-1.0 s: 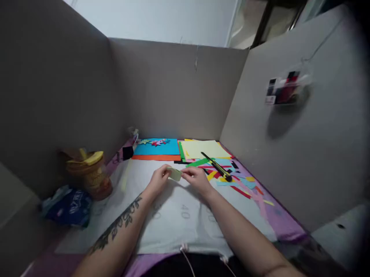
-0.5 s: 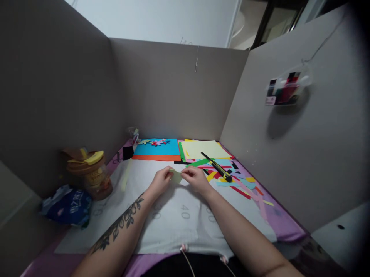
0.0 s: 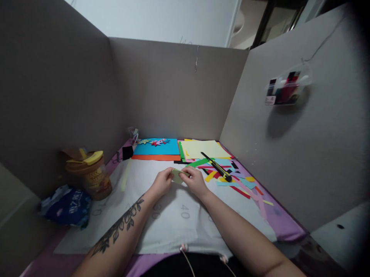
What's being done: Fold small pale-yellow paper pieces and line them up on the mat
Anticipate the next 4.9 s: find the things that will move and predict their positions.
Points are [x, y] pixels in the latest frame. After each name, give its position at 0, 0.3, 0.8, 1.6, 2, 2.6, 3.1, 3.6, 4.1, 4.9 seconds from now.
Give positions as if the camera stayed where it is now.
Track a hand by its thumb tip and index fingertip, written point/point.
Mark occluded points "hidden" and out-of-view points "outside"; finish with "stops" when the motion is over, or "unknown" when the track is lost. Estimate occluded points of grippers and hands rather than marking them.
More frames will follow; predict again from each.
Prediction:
pale-yellow paper piece: [176, 176] [177, 175] [179, 180] [175, 183] [175, 183] [178, 183] [172, 172] [175, 168] [177, 167] [165, 169]
left hand: [172, 176]/[178, 176] [172, 170]/[173, 169] [172, 174]/[175, 171] [172, 174]/[174, 176] [173, 171]/[170, 174] [173, 171]/[173, 176] [168, 165]/[168, 169] [177, 178]/[176, 175] [176, 177]/[176, 174] [164, 167]/[163, 163]
right hand: [182, 173]/[182, 176] [182, 171]/[183, 168] [184, 171]/[182, 171] [178, 175]/[179, 179] [181, 174]/[186, 179] [181, 172]/[182, 177] [176, 176]/[176, 175] [178, 174]/[179, 172] [181, 173]/[182, 167] [213, 166]/[216, 162]

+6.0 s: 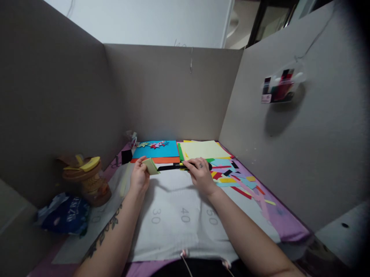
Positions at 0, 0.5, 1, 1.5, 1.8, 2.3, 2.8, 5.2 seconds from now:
pale-yellow paper piece: [151, 166] [162, 178] [163, 180] [162, 183] [164, 181] [165, 182] [166, 182] [159, 184]
black and yellow utility knife: [182, 166] [182, 178] [180, 180] [176, 181] [175, 181] [174, 182] [175, 183] [169, 195]
left hand: [147, 164]/[145, 158] [157, 177]/[159, 172] [162, 177]/[165, 175] [161, 178]/[165, 178] [163, 178]/[166, 176] [166, 177]/[165, 176] [167, 176]/[164, 177] [158, 184]/[157, 182]
right hand: [192, 171]/[182, 162] [189, 178]/[180, 173] [183, 181]/[176, 176] [179, 180]/[172, 177] [176, 182]/[173, 177] [177, 183]/[173, 179] [177, 184]/[174, 179] [174, 195]/[169, 188]

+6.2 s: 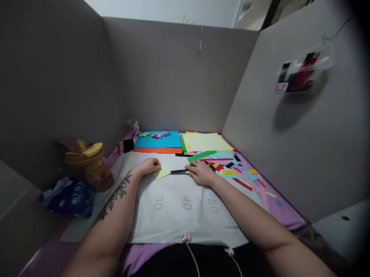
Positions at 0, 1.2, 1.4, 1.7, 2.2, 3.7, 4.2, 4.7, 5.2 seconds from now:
black and yellow utility knife: [187, 172] [189, 163] [190, 160] [192, 158] [191, 167] [182, 169] [180, 172] [178, 175] [176, 178]
left hand: [160, 169]/[159, 169] [160, 170]/[158, 166] [160, 161]/[159, 161] [164, 166]/[162, 168] [159, 164]/[160, 166] [166, 162]/[164, 165] stops
right hand: [190, 172]/[185, 168] [192, 165]/[186, 159] [193, 164]/[188, 157] [195, 161]/[191, 155] [192, 168]/[189, 163] [181, 171]/[178, 167] [181, 174]/[179, 170] [178, 176]/[176, 172] [178, 180]/[174, 175]

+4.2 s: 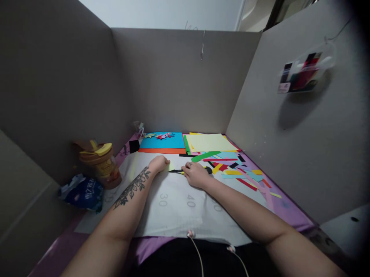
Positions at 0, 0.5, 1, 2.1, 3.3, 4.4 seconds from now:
pale-yellow paper piece: [170, 166] [169, 167] [170, 166] [168, 152] stops
black and yellow utility knife: [184, 172] [182, 174] [180, 177] [200, 155] [200, 154] [195, 158]
left hand: [170, 162]/[168, 166] [170, 163]/[167, 168] [170, 162]/[168, 166] [165, 153]/[165, 153] stops
right hand: [185, 173]/[183, 170] [182, 175]/[180, 171] [182, 179]/[178, 174] [204, 159]/[200, 150] [204, 159]/[201, 150] [201, 162]/[195, 154]

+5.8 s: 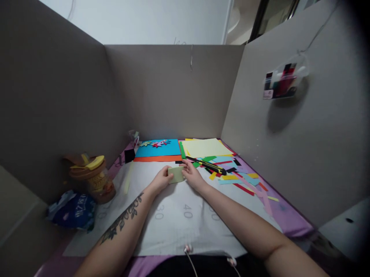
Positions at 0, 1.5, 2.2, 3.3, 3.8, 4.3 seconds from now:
left hand: [175, 175]/[173, 172] [175, 172]/[175, 166] stops
right hand: [182, 171]/[181, 161] [190, 174]/[184, 173] [183, 178]/[176, 168] [183, 180]/[174, 174] stops

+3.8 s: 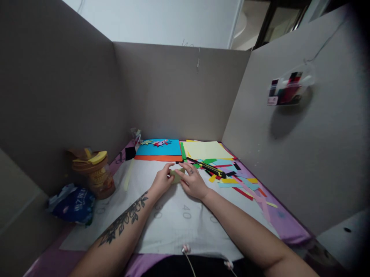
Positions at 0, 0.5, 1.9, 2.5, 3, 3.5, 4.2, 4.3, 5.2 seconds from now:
left hand: [173, 176]/[175, 164] [173, 176]/[175, 165] [172, 177]/[175, 165] [172, 178]/[177, 175] [140, 169]/[141, 166] [175, 179]/[174, 173] [172, 176]/[175, 172] [173, 176]/[177, 173] [176, 177]/[176, 179]
right hand: [183, 180]/[175, 171] [183, 180]/[175, 172] [183, 179]/[177, 177] [186, 175]/[184, 178] [188, 171]/[187, 168] [184, 175]/[183, 168] [185, 176]/[181, 176] [184, 177]/[181, 178] [184, 175]/[185, 175]

